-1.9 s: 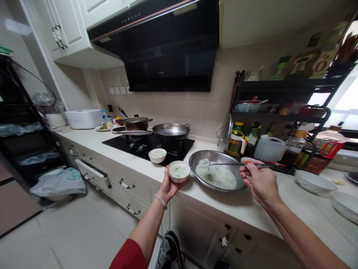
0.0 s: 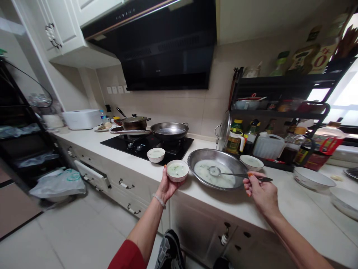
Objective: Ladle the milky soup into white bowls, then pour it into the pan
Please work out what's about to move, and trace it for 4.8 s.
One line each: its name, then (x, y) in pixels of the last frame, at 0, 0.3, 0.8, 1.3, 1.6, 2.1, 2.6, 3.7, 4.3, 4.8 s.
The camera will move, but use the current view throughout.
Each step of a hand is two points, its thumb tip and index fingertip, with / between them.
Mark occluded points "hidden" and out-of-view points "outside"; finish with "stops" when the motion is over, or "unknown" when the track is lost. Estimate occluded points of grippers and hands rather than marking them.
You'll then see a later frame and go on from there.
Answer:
metal ladle: (236, 175) (234, 177) (236, 174) (232, 171) (228, 168) (227, 169) (227, 169) (207, 161) (204, 168) (217, 168)
right hand: (247, 171)/(248, 173) (248, 174)/(249, 176) (250, 172)/(250, 173) (245, 167)/(246, 170) (240, 164)/(241, 167) (239, 165)/(240, 168) (239, 167)/(241, 169) (217, 157)/(218, 158) (217, 168)/(218, 167) (223, 168)/(223, 168)

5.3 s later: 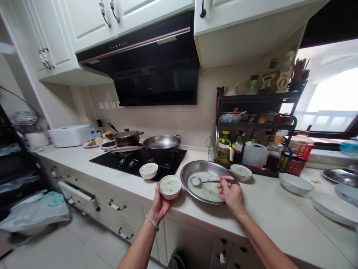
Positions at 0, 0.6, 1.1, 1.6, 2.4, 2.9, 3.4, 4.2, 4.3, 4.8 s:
metal ladle: (212, 182) (212, 181) (213, 180) (208, 174) (210, 175) (213, 183) (215, 183) (216, 180) (215, 177) (194, 181)
right hand: (220, 177)/(221, 179) (223, 178)/(223, 180) (223, 176)/(225, 178) (219, 170)/(221, 171) (222, 173)/(223, 174) (220, 179)/(221, 181) (225, 178)/(227, 180) (225, 175)/(227, 177) (225, 173)/(227, 174) (203, 183)/(201, 181)

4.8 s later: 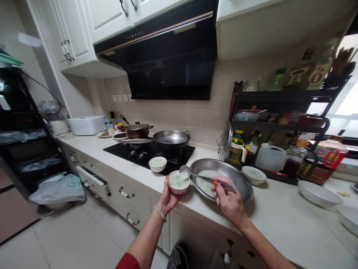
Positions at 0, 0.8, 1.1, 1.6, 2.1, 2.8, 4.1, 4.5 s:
metal ladle: (205, 179) (227, 182) (228, 186) (230, 184) (230, 184) (213, 174) (245, 188) (248, 189)
right hand: (215, 182)/(212, 180) (237, 181)/(235, 181) (236, 184)/(235, 184) (242, 180)/(243, 182) (242, 180)/(244, 182) (223, 173)/(222, 173) (261, 192)/(259, 189) (265, 194)/(264, 191)

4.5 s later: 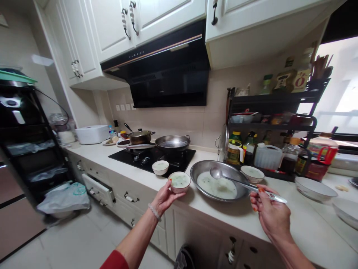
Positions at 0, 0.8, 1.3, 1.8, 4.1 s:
metal ladle: (243, 185) (244, 187) (247, 190) (247, 192) (237, 198)
small white bowl: (180, 182) (177, 177) (176, 173) (177, 171) (179, 170)
left hand: (172, 180)/(176, 178) (170, 176)/(174, 176) (171, 172)/(174, 172) (171, 169)/(171, 169) unknown
right hand: (257, 187)/(258, 186) (259, 190)/(260, 190) (261, 193)/(262, 192) (259, 195)/(260, 193) unknown

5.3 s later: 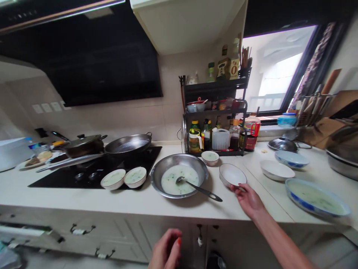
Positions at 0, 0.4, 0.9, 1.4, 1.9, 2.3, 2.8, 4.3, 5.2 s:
metal ladle: (197, 188) (194, 186) (172, 173) (164, 170) (168, 172) (170, 176) (158, 176) (163, 171) (173, 163)
white bowl with dark rim: (233, 176) (230, 183) (228, 183) (229, 182) (228, 182) (227, 183) (227, 183) (227, 183) (223, 183)
left hand: (183, 235)/(185, 231) (212, 207)/(211, 194) (174, 164)/(174, 166) (160, 167)/(160, 167) (166, 173)/(166, 174) (161, 172)/(160, 171) (156, 174)/(159, 176) (151, 168)/(156, 167) (160, 159)/(166, 159)
right hand: (236, 184)/(239, 182) (236, 188)/(237, 188) (235, 188)/(237, 188) (236, 187)/(237, 187) (235, 187)/(237, 187) (235, 187)/(236, 187) (235, 187)/(236, 187) (234, 187)/(235, 187) (232, 185)/(232, 187)

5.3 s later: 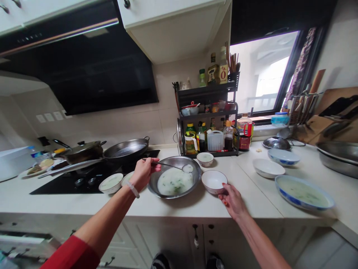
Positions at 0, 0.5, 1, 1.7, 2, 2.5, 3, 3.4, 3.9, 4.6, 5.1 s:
metal ladle: (168, 165) (166, 166) (176, 163) (197, 179) (197, 180) (163, 172) (162, 176) (161, 175) (163, 173) (170, 167) (191, 172)
left hand: (154, 161)/(159, 160) (153, 161)/(158, 161) (160, 157)/(166, 158) (192, 179)/(198, 179) (189, 182)/(195, 181) (153, 169)/(157, 168) (151, 175)/(155, 173) (147, 172)/(152, 171) (149, 170)/(153, 169) (156, 164)/(161, 162) (181, 166)/(186, 167)

